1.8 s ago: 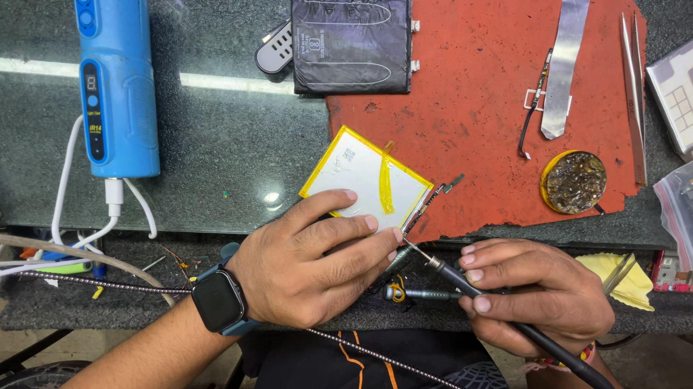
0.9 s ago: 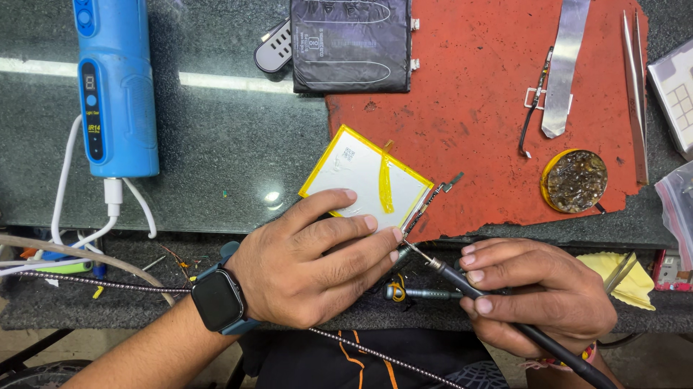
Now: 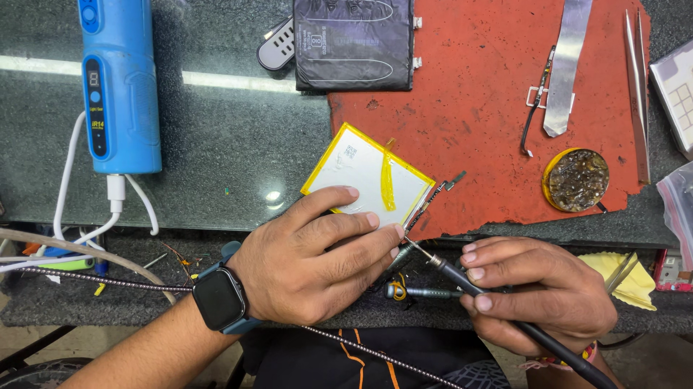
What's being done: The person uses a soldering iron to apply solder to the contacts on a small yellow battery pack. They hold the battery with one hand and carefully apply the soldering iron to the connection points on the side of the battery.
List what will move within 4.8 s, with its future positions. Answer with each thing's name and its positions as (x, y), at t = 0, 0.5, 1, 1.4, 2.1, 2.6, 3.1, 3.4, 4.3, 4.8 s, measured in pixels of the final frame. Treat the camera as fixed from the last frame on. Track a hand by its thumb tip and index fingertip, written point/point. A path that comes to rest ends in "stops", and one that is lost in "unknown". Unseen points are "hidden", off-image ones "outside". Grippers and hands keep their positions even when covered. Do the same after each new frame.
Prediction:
white battery pack with yellow edges: (368, 187) (369, 187) (369, 187) (369, 187) (370, 187) (364, 189) (361, 189) (362, 189) (367, 190) (394, 178)
black soldering iron: (506, 312) (507, 312) (511, 309) (507, 311) (526, 302) (536, 286) (511, 300) (506, 301) (523, 314) (525, 309)
left hand: (375, 267)/(389, 254) (374, 268)/(388, 255) (373, 267)/(389, 256) (375, 267)/(389, 254) (369, 268)/(375, 261) (369, 276)/(389, 261) (360, 275)/(377, 265) (362, 275)/(376, 263) (371, 277)/(391, 269) (407, 237)/(455, 188)
right hand: (461, 302)/(480, 296) (461, 300)/(482, 296) (465, 299)/(486, 296) (462, 298)/(483, 294) (499, 301)/(516, 295) (511, 290)/(526, 285) (477, 299)/(496, 289) (470, 299)/(490, 291) (494, 311)/(519, 309) (495, 288)/(523, 292)

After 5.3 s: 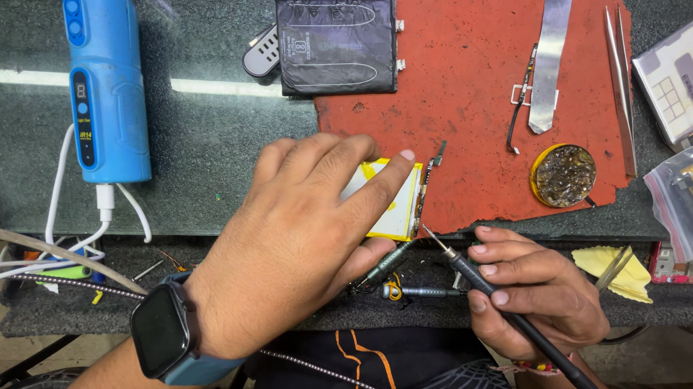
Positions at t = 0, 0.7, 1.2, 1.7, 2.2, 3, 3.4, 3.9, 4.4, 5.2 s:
white battery pack with yellow edges: (363, 197) (356, 205) (357, 208) (362, 210) (359, 209) (371, 223) stops
black soldering iron: (507, 308) (502, 310) (515, 303) (515, 306) (520, 304) (539, 295) (528, 310) (514, 311) (508, 301) (533, 291)
left hand: (387, 250)/(404, 161) (381, 258)/(405, 194) (380, 258)/(408, 200) (388, 243)/(414, 204) (384, 257)/(419, 192) (390, 266)/(401, 228) (394, 272)/(403, 222) (396, 272)/(404, 224) (395, 273)/(405, 222) (399, 276)/(405, 231)
right hand: (474, 289)/(503, 287) (468, 291)/(498, 291) (474, 287)/(503, 287) (476, 290)/(504, 288) (490, 285)/(517, 287) (459, 283)/(529, 283) (433, 268)/(520, 304) (427, 266)/(507, 306) (415, 267)/(496, 298) (472, 273)/(530, 281)

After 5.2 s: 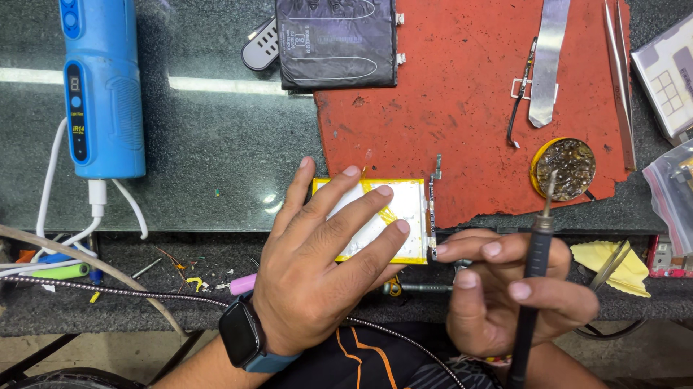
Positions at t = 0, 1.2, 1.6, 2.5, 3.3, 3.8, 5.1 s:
white battery pack with yellow edges: (369, 220) (353, 213) (353, 215) (350, 215) (352, 213) (352, 214) hidden
black soldering iron: (532, 287) (504, 306) (503, 306) (499, 307) stops
left hand: (397, 273)/(403, 227) (362, 263)/(375, 233) (362, 264)/(375, 234) (368, 263)/(374, 234) (402, 275)/(386, 232) (401, 274)/(386, 232) unknown
right hand: (471, 270)/(529, 277) (483, 305)/(486, 294) (477, 295)/(486, 288) (474, 296)/(484, 292) (475, 296)/(484, 291) (475, 298)/(481, 292) (474, 305)/(480, 296)

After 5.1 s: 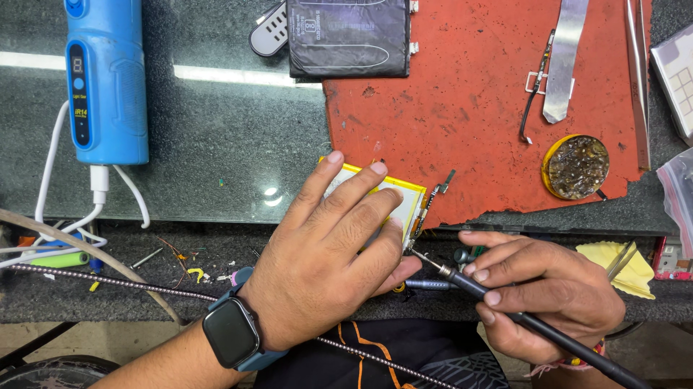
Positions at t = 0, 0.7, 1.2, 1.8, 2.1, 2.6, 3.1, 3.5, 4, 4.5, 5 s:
right hand: (485, 305)/(492, 297) (485, 297)/(493, 293) (482, 304)/(493, 296) (486, 292)/(498, 286) (489, 288)/(500, 280) (489, 293)/(497, 288) (483, 296)/(495, 291) (481, 300)/(503, 293) (488, 294)/(501, 290) stops

